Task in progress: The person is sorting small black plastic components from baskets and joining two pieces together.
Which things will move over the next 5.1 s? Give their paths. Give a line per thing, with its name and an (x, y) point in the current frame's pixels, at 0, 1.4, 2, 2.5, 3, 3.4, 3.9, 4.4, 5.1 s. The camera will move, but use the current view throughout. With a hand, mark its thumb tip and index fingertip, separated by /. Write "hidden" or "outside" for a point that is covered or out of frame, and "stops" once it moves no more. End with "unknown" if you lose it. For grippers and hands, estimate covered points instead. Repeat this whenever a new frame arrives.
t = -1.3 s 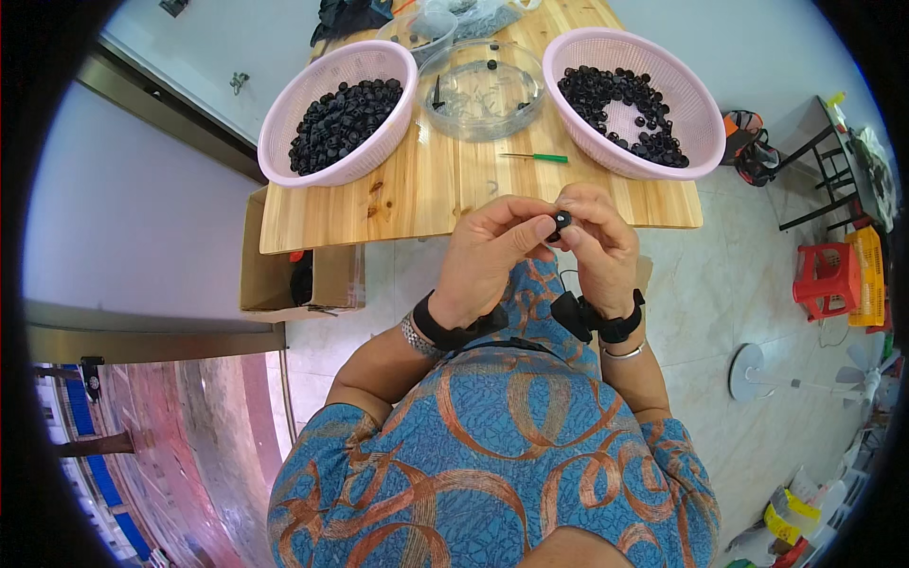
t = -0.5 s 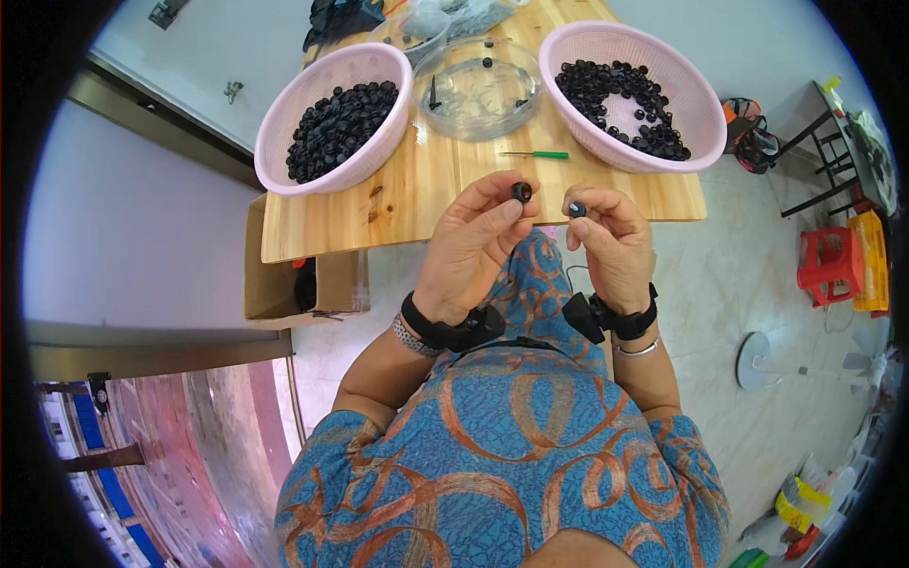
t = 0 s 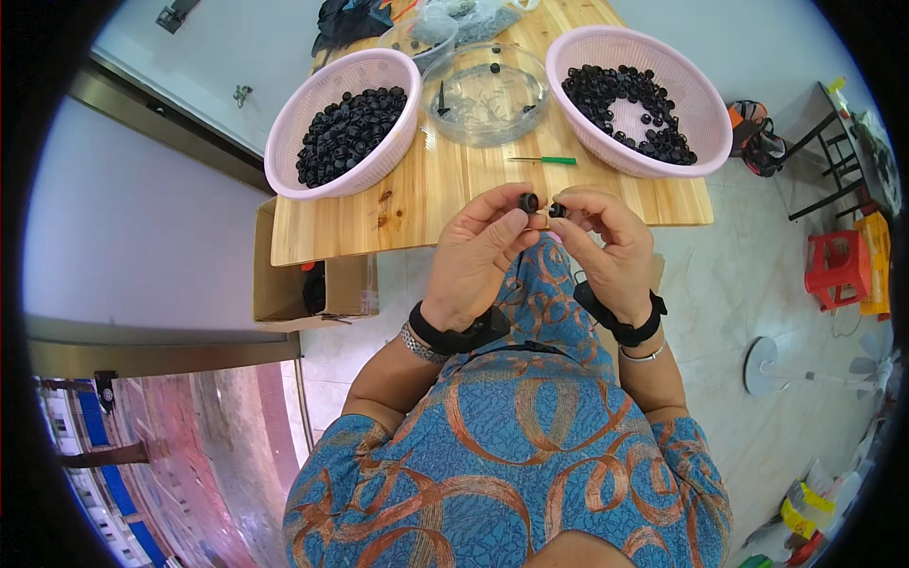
black plastic cap: (528, 203) (538, 220) (529, 224) (528, 236) (522, 238) (526, 253) (521, 258) (502, 250) (499, 233)
small black disc with metal pin: (557, 210) (551, 226) (540, 229) (535, 239) (529, 240) (533, 256) (527, 260) (509, 251) (509, 235)
left hand: (511, 214)/(523, 187) (531, 238)/(536, 209) (519, 238)/(527, 213) (509, 241)/(524, 222) (511, 246)/(524, 226) (513, 263)/(526, 238) (509, 269)/(522, 240) (487, 263)/(500, 229) (492, 249)/(506, 217)
right hand: (559, 226)/(564, 202) (559, 240)/(565, 224) (549, 242)/(559, 229) (541, 253)/(548, 236) (529, 256)/(533, 226) (531, 276)/(533, 243) (528, 280)/(547, 254) (515, 267)/(522, 246) (517, 234)/(504, 231)

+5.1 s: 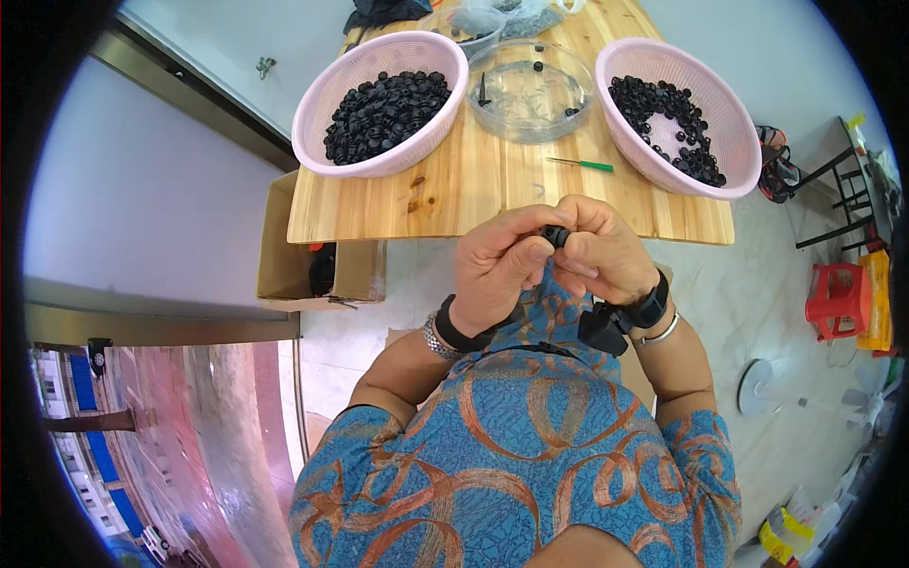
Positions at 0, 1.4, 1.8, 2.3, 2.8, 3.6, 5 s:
black plastic cap: (551, 234) (549, 221) (561, 215) (572, 220) (579, 225) (548, 217) (559, 236)
small black disc with metal pin: (561, 237) (561, 227) (582, 210) (601, 219) (608, 223) (584, 230) (576, 244)
left hand: (543, 249)/(558, 219) (542, 229)/(551, 215) (546, 219)/(563, 202) (561, 228)/(573, 205) (571, 239)/(580, 210) (532, 227)/(546, 199) (550, 248)/(562, 224)
right hand: (570, 237)/(555, 233) (574, 246)/(573, 228) (593, 224)/(585, 197) (608, 232)/(602, 206) (615, 234)/(610, 216) (583, 248)/(594, 220) (588, 258)/(595, 241)

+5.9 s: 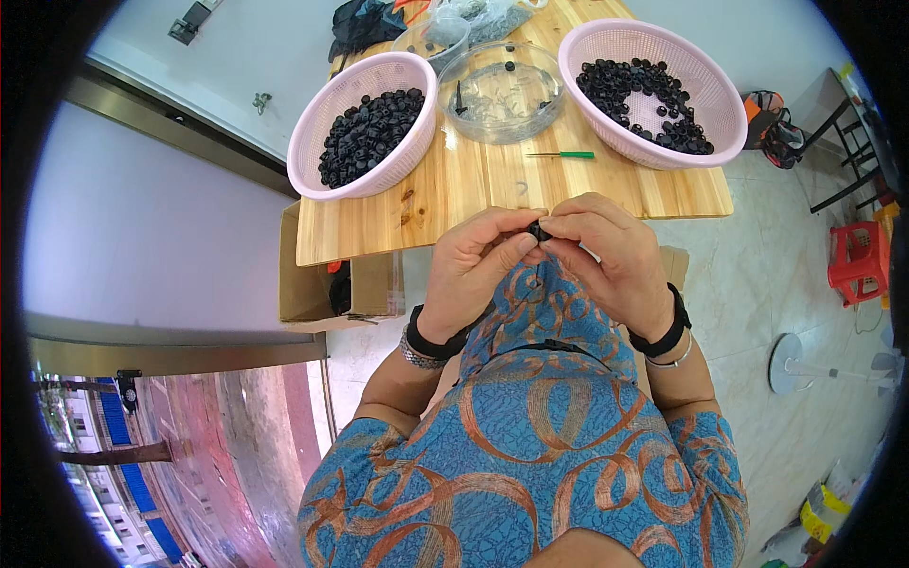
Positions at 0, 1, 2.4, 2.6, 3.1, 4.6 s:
black plastic cap: (535, 230) (540, 259) (479, 195) (396, 151) hidden hidden
small black disc with metal pin: (544, 234) (546, 260) hidden hidden hidden hidden
left hand: (527, 240)/(538, 218) (524, 264)/(540, 243) (461, 196)/(479, 181) (385, 159)/(391, 142) (393, 40)/(397, 34) (503, 143)/(513, 140)
right hand: (557, 246)/(559, 225) (548, 271)/(550, 242) (529, 212)/(521, 201) (545, 221)/(540, 213) (552, 217)/(548, 208) (524, 149)/(514, 120)

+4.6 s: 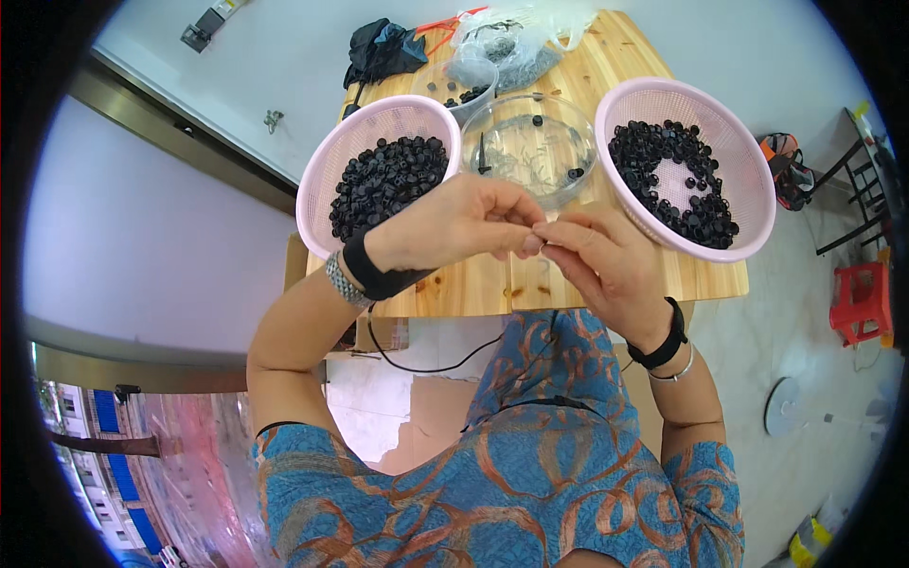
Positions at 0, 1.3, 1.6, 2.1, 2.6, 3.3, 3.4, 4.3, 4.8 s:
small black plastic disc: hidden (520, 327) (515, 327) (514, 330) (503, 291) (559, 326) (561, 324) (524, 320) (523, 321)
tiny metal pin: hidden hidden hidden hidden (502, 253) hidden hidden (524, 314) (523, 316)
left hand: (537, 244)/(546, 234) (509, 330)/(517, 319) (502, 330)/(512, 319) (501, 333)/(511, 321) (494, 302)/(501, 277) (556, 338)/(558, 314) (557, 337)/(561, 313) (511, 327)/(518, 312) (509, 327)/(516, 312)
right hand: (559, 252)/(553, 223) (544, 121)/(545, 121) (540, 124)/(544, 123) (518, 123)/(525, 122) (522, 252)/(510, 245) (581, 339)/(578, 329) (582, 339)/(581, 326) (699, 173)/(699, 166) (692, 185)/(690, 172)

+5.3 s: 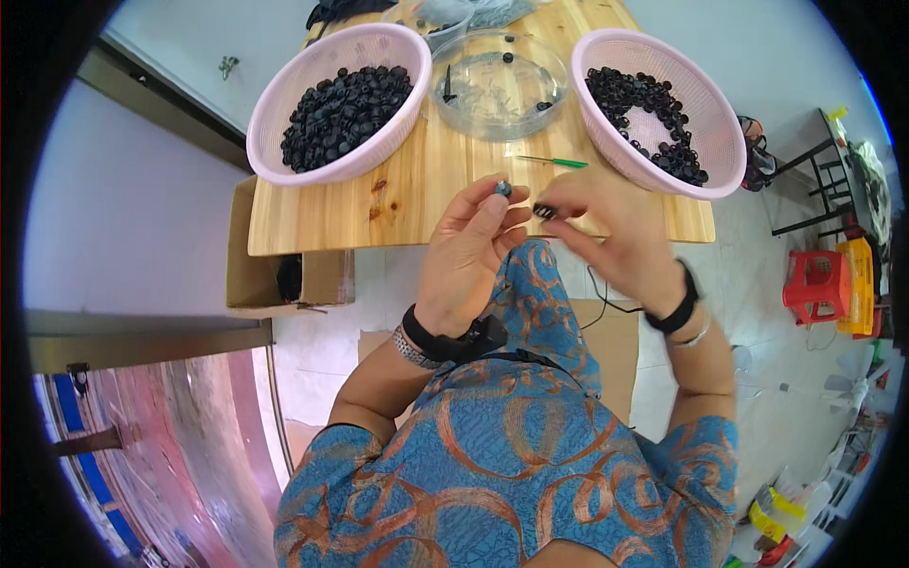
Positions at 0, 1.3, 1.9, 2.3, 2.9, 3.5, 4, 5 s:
small black plastic disc: (503, 189) (545, 241) (566, 253) (574, 254) (569, 261) (573, 268) (581, 261) (552, 266)
tiny metal pin: (501, 185) (544, 239) (566, 251) (575, 252) (573, 259) (570, 266) (581, 259) hidden
black plastic cap: (544, 212) (547, 248) (559, 261) hidden hidden hidden (534, 262) (522, 246)
left hand: (492, 206)/(501, 183) (530, 254)/(541, 232) (553, 265)/(560, 246) (556, 272)/(559, 252) (554, 279)/(559, 254) (553, 282)/(558, 266) (527, 270)/(527, 249) (506, 256)/(521, 229)
right hand: (561, 220)/(557, 186) (550, 261)/(557, 240) (567, 268)/(570, 245) (578, 266)/(569, 241) (573, 270)/(568, 247) (573, 283)/(572, 254) (583, 272)/(578, 249) (554, 281)/(567, 259)

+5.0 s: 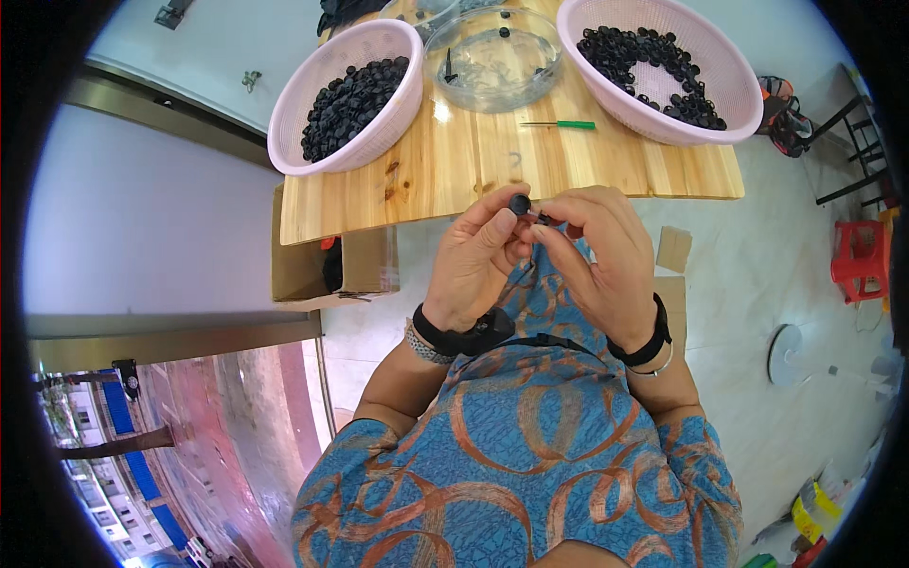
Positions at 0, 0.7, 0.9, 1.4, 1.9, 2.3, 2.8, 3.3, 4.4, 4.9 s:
small black plastic disc: (544, 219) (551, 213) (552, 213) (559, 215) (559, 221) (554, 226) (564, 261) (556, 266) hidden hidden
black plastic cap: (520, 204) (536, 209) (538, 209) (546, 211) (550, 215) (547, 221) (558, 260) (549, 263) hidden hidden
left hand: (503, 216)/(519, 188) (525, 222)/(532, 191) (526, 220)/(534, 191) (534, 225)/(538, 194) (537, 228)/(544, 201) (536, 236)/(543, 209) (547, 267)/(559, 241) (532, 264)/(552, 245) (316, 56)/(324, 41) (415, 30)/(420, 25)
right hand: (549, 235)/(557, 209) (559, 229)/(569, 210) (562, 228)/(571, 209) (565, 229)/(576, 209) (570, 235)/(577, 218) (566, 238)/(575, 219) (569, 276)/(577, 255) (562, 275)/(569, 255) (551, 220)/(551, 209) (569, 221)/(567, 204)

